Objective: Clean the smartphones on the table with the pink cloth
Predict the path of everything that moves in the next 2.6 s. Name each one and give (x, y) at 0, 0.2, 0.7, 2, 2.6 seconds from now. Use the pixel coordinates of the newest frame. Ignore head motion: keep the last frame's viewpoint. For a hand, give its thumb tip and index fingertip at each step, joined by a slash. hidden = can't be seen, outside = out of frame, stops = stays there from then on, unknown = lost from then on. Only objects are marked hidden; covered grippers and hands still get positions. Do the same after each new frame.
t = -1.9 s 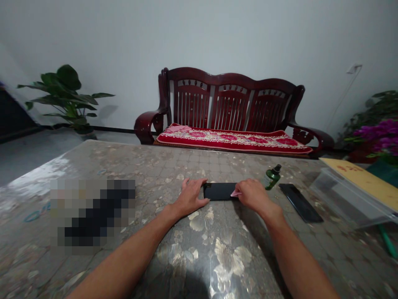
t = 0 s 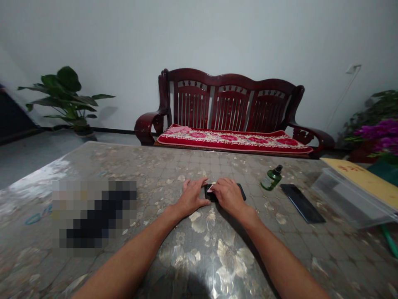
small pink cloth: (211, 189) (214, 192) (241, 176) (241, 170) (238, 171)
left hand: (209, 202)/(209, 180) (209, 202)/(210, 182) (209, 194)/(213, 189) (212, 205)/(214, 178) (227, 191)/(222, 190)
right hand: (214, 191)/(211, 193) (216, 191)/(214, 194) (242, 172)/(240, 173) (245, 166)/(243, 166) (241, 167)/(240, 167)

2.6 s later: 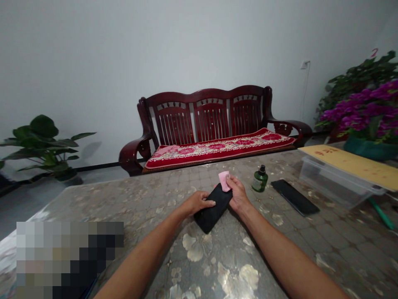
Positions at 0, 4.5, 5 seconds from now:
dark blue smartphone: (213, 208) (216, 214) (221, 206)
left hand: (218, 205)/(215, 204) (208, 193)/(231, 212) (218, 227)/(211, 199)

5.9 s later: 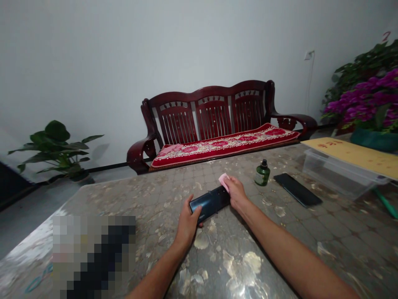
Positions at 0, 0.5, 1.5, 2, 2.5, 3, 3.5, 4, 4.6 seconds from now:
dark blue smartphone: (210, 203) (211, 206) (211, 209) (212, 211) (211, 211) (212, 211) (212, 207) (213, 206) (213, 210)
small pink cloth: (224, 181) (223, 184) (225, 185) (224, 197) (213, 211) (211, 212) (218, 197) (219, 195) (215, 205)
left hand: (202, 206)/(194, 195) (206, 222)/(198, 199) (200, 230)/(198, 205) (200, 230)/(199, 206) (200, 229)/(198, 205) (203, 228)/(202, 207) (201, 219)/(204, 209) (199, 215)/(203, 208) (203, 220)/(202, 211)
right hand: (223, 178)/(224, 179) (220, 180)/(220, 183) (224, 178)/(224, 182) (225, 196)/(224, 200) (217, 212)/(213, 215) (213, 211)/(211, 215) (219, 198)/(217, 199) (222, 196)/(217, 197) (219, 204)/(214, 206)

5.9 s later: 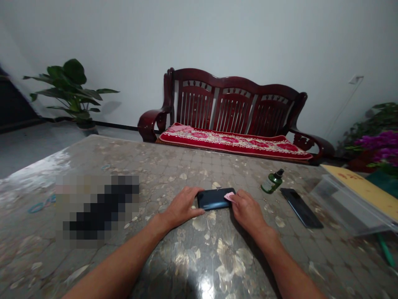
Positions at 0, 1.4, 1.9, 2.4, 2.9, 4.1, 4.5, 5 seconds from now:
small pink cloth: (229, 197) (224, 199) (216, 200) (217, 192) (214, 191) (202, 201) (204, 205) (214, 207)
left hand: (202, 210)/(204, 192) (202, 210)/(203, 191) (201, 211)/(203, 190) (202, 212)/(202, 189) (203, 213)/(203, 189) (203, 213)/(203, 185) stops
right hand: (235, 201)/(227, 199) (230, 204)/(222, 201) (222, 204)/(215, 202) (221, 196)/(215, 196) (217, 195)/(212, 195) (207, 202)/(202, 205) (209, 207)/(204, 209) (220, 210)/(213, 211)

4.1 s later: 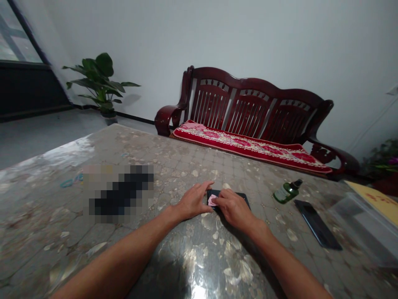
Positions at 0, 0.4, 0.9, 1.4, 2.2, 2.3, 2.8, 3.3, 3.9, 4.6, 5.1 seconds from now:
small pink cloth: (213, 200) (214, 205) (224, 208) (247, 204) (240, 193) (238, 194) (236, 193) (231, 194) (224, 203) (246, 203) (238, 202)
right hand: (218, 202)/(212, 204) (220, 207)/(214, 208) (230, 212)/(222, 212) (255, 209)/(245, 208) (247, 198)/(238, 196) (245, 197)/(236, 196) (242, 197)/(234, 195) (236, 198)/(229, 197) (231, 207)/(223, 205) (252, 209)/(243, 203) (245, 208)/(235, 204)

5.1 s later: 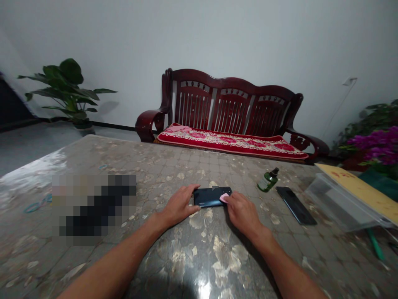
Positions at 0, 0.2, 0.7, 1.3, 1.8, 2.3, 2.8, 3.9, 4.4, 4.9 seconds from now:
small pink cloth: (224, 198) (224, 193) (215, 196) (218, 191) (219, 193) (219, 186) (218, 182) (208, 182) (207, 190) (220, 182)
left hand: (197, 207)/(199, 188) (197, 207)/(197, 187) (201, 210)/(197, 191) (206, 218)/(202, 199) (207, 220)/(212, 217) (206, 217)/(212, 215) stops
right hand: (231, 202)/(222, 199) (230, 199)/(222, 196) (220, 199)/(214, 199) (222, 194)/(216, 195) (225, 195)/(218, 196) (225, 188)/(218, 189) (224, 185)/(218, 186) (213, 182)/(207, 186) (213, 191)/(206, 194) (225, 184)/(219, 185)

